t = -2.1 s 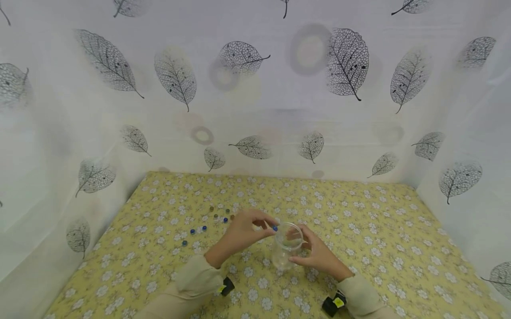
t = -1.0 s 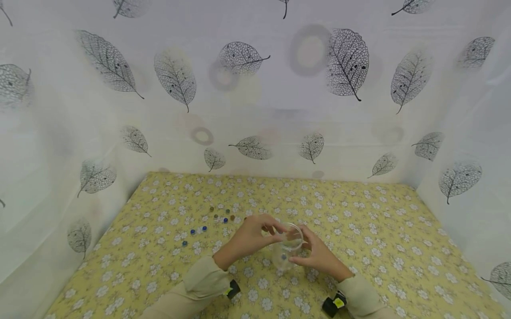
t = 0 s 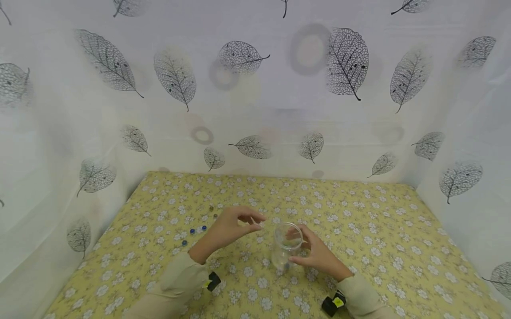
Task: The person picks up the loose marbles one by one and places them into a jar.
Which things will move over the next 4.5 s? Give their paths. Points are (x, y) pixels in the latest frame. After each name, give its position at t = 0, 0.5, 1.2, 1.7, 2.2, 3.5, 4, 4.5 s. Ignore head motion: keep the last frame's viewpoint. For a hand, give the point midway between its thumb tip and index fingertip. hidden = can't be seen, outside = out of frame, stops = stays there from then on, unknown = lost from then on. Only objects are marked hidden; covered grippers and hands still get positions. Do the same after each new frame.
blue glass marble: (192, 231) (192, 231) (192, 231) (192, 231) (192, 231) (192, 231) (193, 229) (190, 215)
left hand: (263, 225) (234, 214) (205, 213) (194, 225) (192, 233) (194, 235) (194, 233) (191, 217)

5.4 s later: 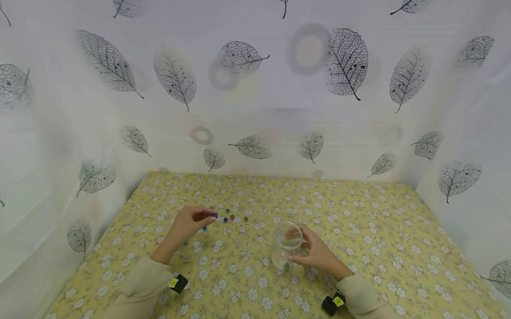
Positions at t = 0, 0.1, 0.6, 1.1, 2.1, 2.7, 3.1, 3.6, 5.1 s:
blue glass marble: (215, 215) (217, 215) (232, 217) (250, 224) (277, 232) (278, 233) (279, 233) (284, 254) hidden
left hand: (216, 218) (218, 218) (234, 221) (253, 226) (280, 235) (280, 236) (281, 236) (280, 236) (194, 223)

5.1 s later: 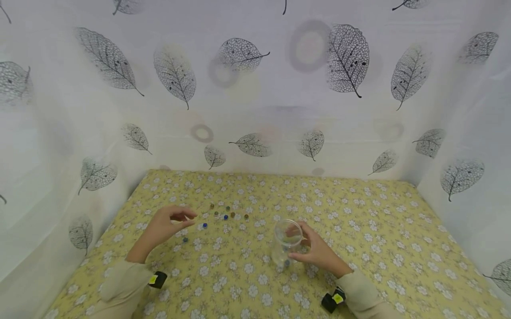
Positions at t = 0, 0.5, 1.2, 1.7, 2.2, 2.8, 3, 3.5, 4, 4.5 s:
gray-blue glass marble: (185, 239) (185, 239) (185, 239) (185, 241) (188, 240) (192, 234) (196, 230) (215, 222) (239, 222) (254, 225)
left hand: (195, 221) (189, 236) (188, 243) (187, 244) (189, 245) (193, 238) (198, 234) (217, 226) (242, 225) (257, 228)

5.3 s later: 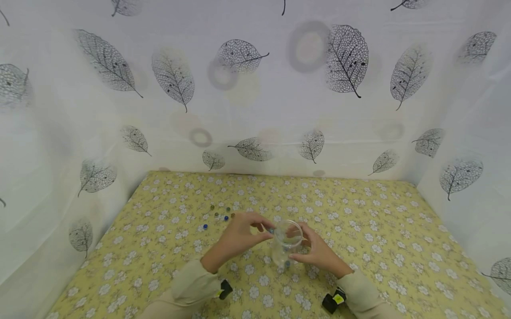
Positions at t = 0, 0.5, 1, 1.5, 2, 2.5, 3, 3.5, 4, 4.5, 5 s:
gray-blue glass marble: (272, 231) (278, 230) (282, 230) (282, 255) hidden hidden hidden hidden hidden hidden hidden
left hand: (274, 234) (280, 234) (285, 234) (285, 234) (275, 228) (242, 207) (218, 206) (209, 218) (206, 227) stops

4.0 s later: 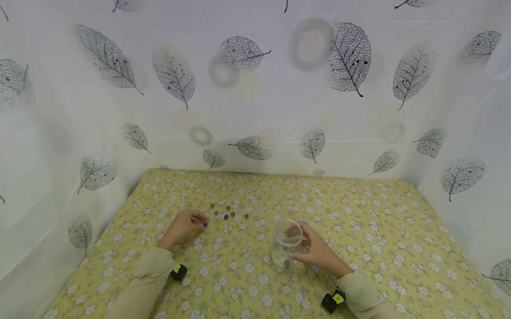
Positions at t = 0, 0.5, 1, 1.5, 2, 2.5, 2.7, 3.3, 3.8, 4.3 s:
blue glass marble: (205, 224) (205, 224) (206, 225) (206, 224) (206, 225) (205, 225) (206, 223) (215, 213) (236, 210) (263, 217)
left hand: (206, 225) (206, 227) (206, 227) (206, 228) (206, 228) (207, 228) (207, 227) (216, 215) (238, 213) (264, 220)

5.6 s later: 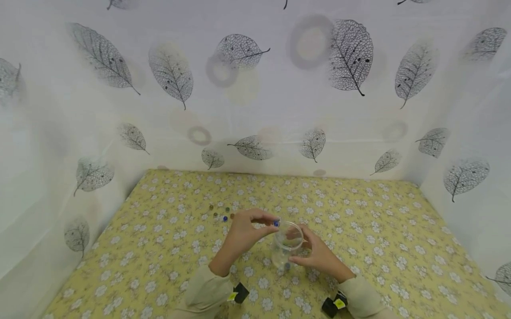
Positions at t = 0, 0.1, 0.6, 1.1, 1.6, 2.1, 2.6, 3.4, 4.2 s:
blue glass marble: (276, 222) (277, 224) (282, 229) (285, 233) hidden hidden hidden hidden hidden
left hand: (280, 226) (280, 227) (286, 231) (287, 233) (275, 225) (228, 206) (218, 205) (216, 217) (219, 220)

